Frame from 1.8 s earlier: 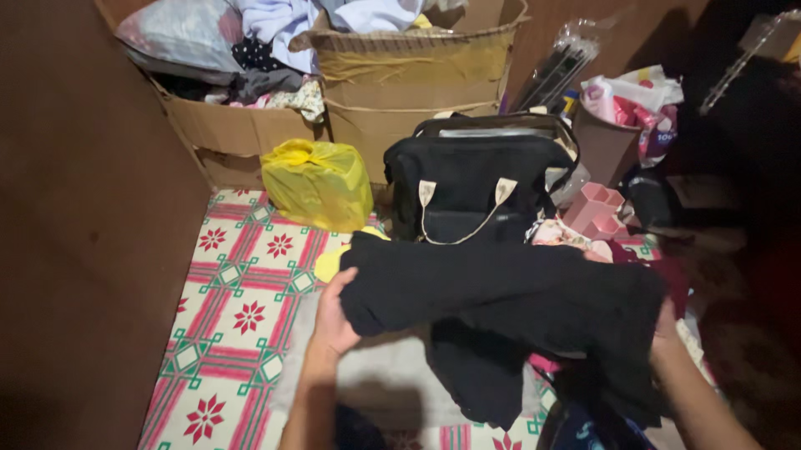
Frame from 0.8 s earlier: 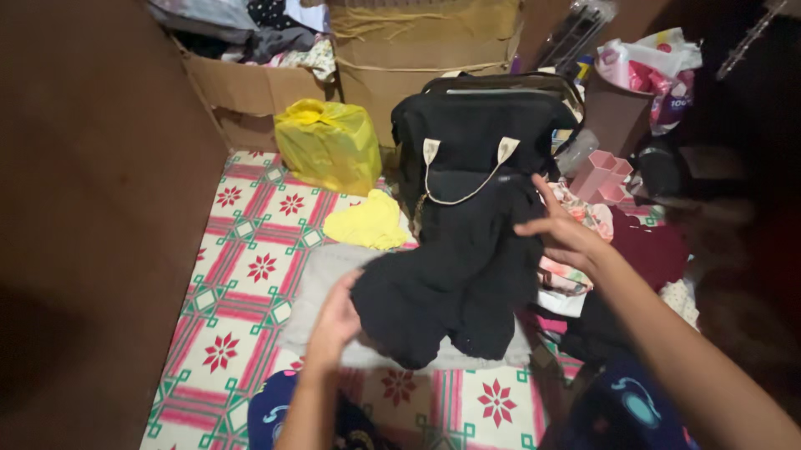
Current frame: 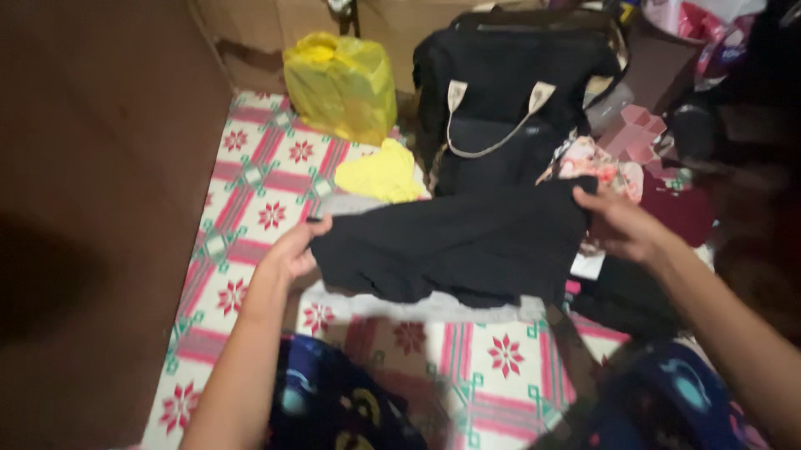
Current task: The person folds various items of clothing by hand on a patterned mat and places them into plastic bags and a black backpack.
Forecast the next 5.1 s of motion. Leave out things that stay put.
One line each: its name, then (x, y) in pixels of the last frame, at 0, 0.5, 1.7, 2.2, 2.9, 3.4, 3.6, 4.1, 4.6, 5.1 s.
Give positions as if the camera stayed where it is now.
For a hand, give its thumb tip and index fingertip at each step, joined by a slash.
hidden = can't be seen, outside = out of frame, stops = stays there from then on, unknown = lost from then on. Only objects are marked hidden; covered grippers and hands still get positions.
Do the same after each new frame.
black shorts: (451, 247) (441, 228) (425, 228) (424, 235) (440, 253) (441, 239) (440, 247) (440, 255) (446, 251) (439, 247)
left hand: (330, 219)/(340, 224) (303, 203)/(314, 190) (338, 197)/(340, 194) (442, 312)/(444, 282) (356, 281)/(373, 267) (366, 203)/(382, 208) (365, 239)/(365, 255) (335, 237)/(339, 237) (351, 273)/(350, 264) (340, 270)/(339, 258)
right hand: (574, 192)/(562, 193) (585, 199)/(586, 174) (529, 160)/(543, 160) (501, 203)/(516, 193) (529, 301)/(517, 285) (522, 253)/(528, 243) (514, 259)/(524, 248) (534, 263)/(532, 269) (539, 256)/(537, 255) (545, 269)/(539, 264)

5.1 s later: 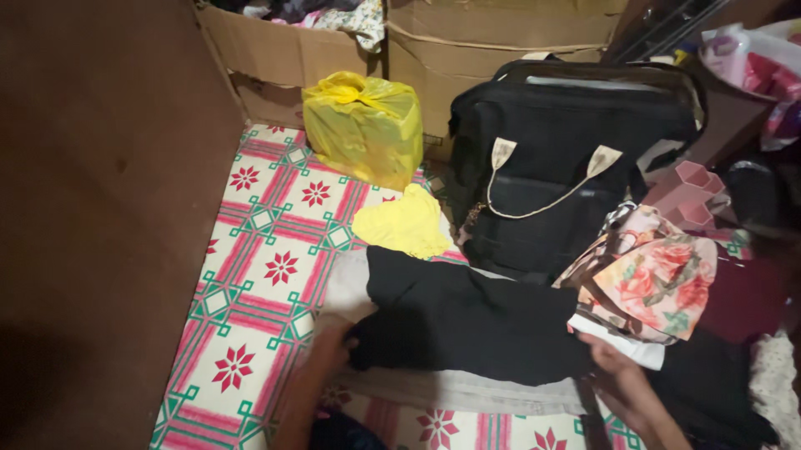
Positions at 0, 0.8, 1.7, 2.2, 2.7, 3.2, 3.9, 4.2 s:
black shorts: (469, 319) (469, 318) (409, 314) (423, 324) (457, 245) (441, 333) (396, 314) (398, 320)
left hand: (358, 343)/(356, 329) (390, 294)/(384, 296) (445, 324)/(434, 307) (437, 337)/(431, 329) (381, 320)/(405, 306) (398, 330)/(408, 322) (380, 298)/(372, 288) (376, 292)/(337, 268)
right hand: (598, 351)/(588, 341) (550, 333)/(571, 338) (380, 292)/(394, 279) (462, 313)/(453, 321) (478, 296)/(449, 251) (497, 326)/(502, 315) (424, 319)/(421, 309) (426, 318)/(422, 311)

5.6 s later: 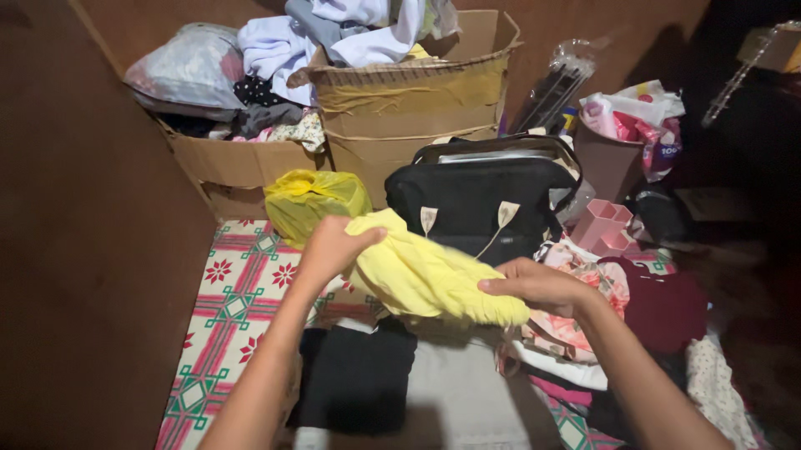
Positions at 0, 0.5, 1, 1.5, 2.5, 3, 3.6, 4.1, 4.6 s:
yellow ruffled top: (425, 273) (472, 334) (448, 385) (465, 325) (449, 348) (390, 397) (419, 372) (458, 374) (470, 386)
left hand: (384, 241)/(365, 244) (502, 396)/(442, 320) (472, 294)/(462, 301) (377, 287)/(363, 263) (471, 272)/(468, 233) (388, 335)/(442, 317) (375, 353)/(414, 327) (405, 367)/(425, 358) (449, 400)/(432, 375)
right hand: (481, 282)/(474, 284) (507, 259)/(491, 267) (485, 323)/(466, 315) (543, 284)/(534, 270) (480, 273)/(484, 204) (389, 426)/(378, 393) (454, 298)/(488, 254) (479, 366)/(467, 346) (486, 389)/(496, 369)

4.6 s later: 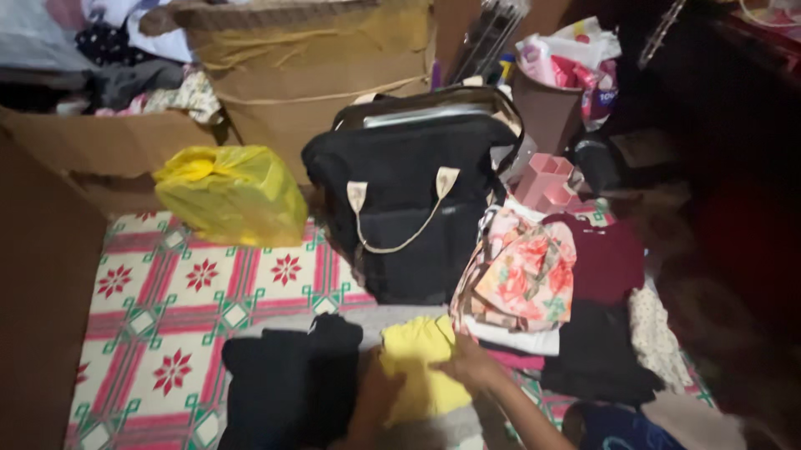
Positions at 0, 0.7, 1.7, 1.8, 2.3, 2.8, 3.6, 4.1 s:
peach floral top: (523, 273) (529, 277) (537, 247) (543, 230) (558, 198) (464, 198) (275, 354) (273, 370)
white top with black polka dots: hidden (511, 220) (501, 220) (505, 211) hidden hidden (288, 316) (288, 316)
folded white garment: (519, 339) (519, 339) (520, 286) (536, 262) (609, 205) (532, 217) (342, 350) (342, 350)
left hand: (403, 378)/(385, 353) (502, 299)/(470, 308) (486, 285)/(488, 282) (496, 313)/(482, 309) (521, 338)/(505, 330) (421, 331)/(419, 321) (222, 361)/(270, 358) (262, 346)/(268, 333)
right hand: (439, 365)/(448, 342) (539, 286)/(536, 289) (544, 296)/(540, 266) (557, 281)/(555, 254) (603, 238)/(597, 215) (519, 244)/(507, 230) (257, 416)/(253, 374) (304, 340)/(297, 344)

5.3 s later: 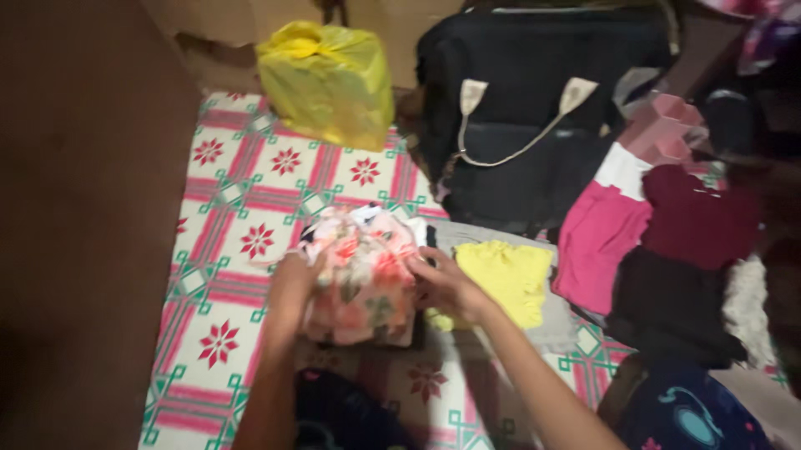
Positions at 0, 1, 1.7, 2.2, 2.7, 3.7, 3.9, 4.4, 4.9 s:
peach floral top: (359, 278) (349, 281) (349, 281) (330, 253) (331, 256) (323, 245) (325, 252) (259, 254) (253, 179)
white top with black polka dots: (363, 216) (363, 216) (363, 216) (363, 216) (363, 216) (363, 216) (363, 216) (295, 235) (317, 169)
bright pink top: (598, 246) (589, 263) (523, 310) (550, 349) (524, 336) (450, 288) (519, 288) (421, 266) (365, 269)
left hand: (322, 255)/(304, 265) (548, 291)/(587, 299) (466, 278)/(415, 236) (344, 268)/(327, 237) (359, 272)/(340, 226) (362, 256)/(316, 220) (380, 268)/(322, 224) (285, 232)/(288, 234) (284, 189)/(237, 157)
right hand: (419, 263)/(416, 264) (611, 306)/(593, 277) (569, 300)/(541, 287) (562, 362)/(540, 333) (543, 359)/(515, 316) (471, 308)/(454, 280) (546, 309)/(528, 264) (449, 279)/(439, 229) (383, 290)/(375, 277)

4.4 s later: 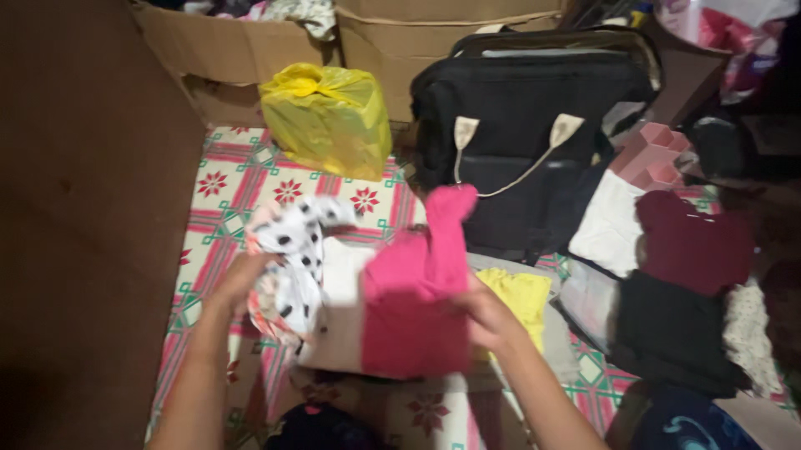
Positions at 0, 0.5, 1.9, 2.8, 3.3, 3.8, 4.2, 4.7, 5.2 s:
peach floral top: (260, 281) (256, 208) (344, 260) stops
white top with black polka dots: (295, 262) (312, 201) (409, 274) stops
bright pink top: (419, 294) (365, 296) (425, 240) stops
cream dotted garment: (748, 335) (748, 335) (762, 274) (531, 292) (514, 280) stops
folded black top: (673, 331) (673, 331) (675, 335) (473, 293) (551, 272) stops
clothes stack with maroon top: (695, 244) (695, 244) (695, 244) (695, 244) (695, 244) (700, 256) (700, 245) (704, 248) (730, 242)
left hand: (286, 259)/(290, 261) (285, 219)/(241, 188) (650, 346)/(657, 329) (461, 290)/(476, 298) (459, 253)/(454, 241) (584, 268)/(583, 263) (562, 277)/(555, 279) (563, 288)/(562, 281) (602, 340)/(606, 328)
right hand: (447, 306)/(437, 256) (383, 317)/(374, 304) (739, 300)/(756, 285) (531, 285)/(557, 248) (606, 273)/(596, 279) (732, 281)/(726, 295) (735, 257)/(715, 261) (735, 263)/(714, 271) (770, 246)/(748, 252)

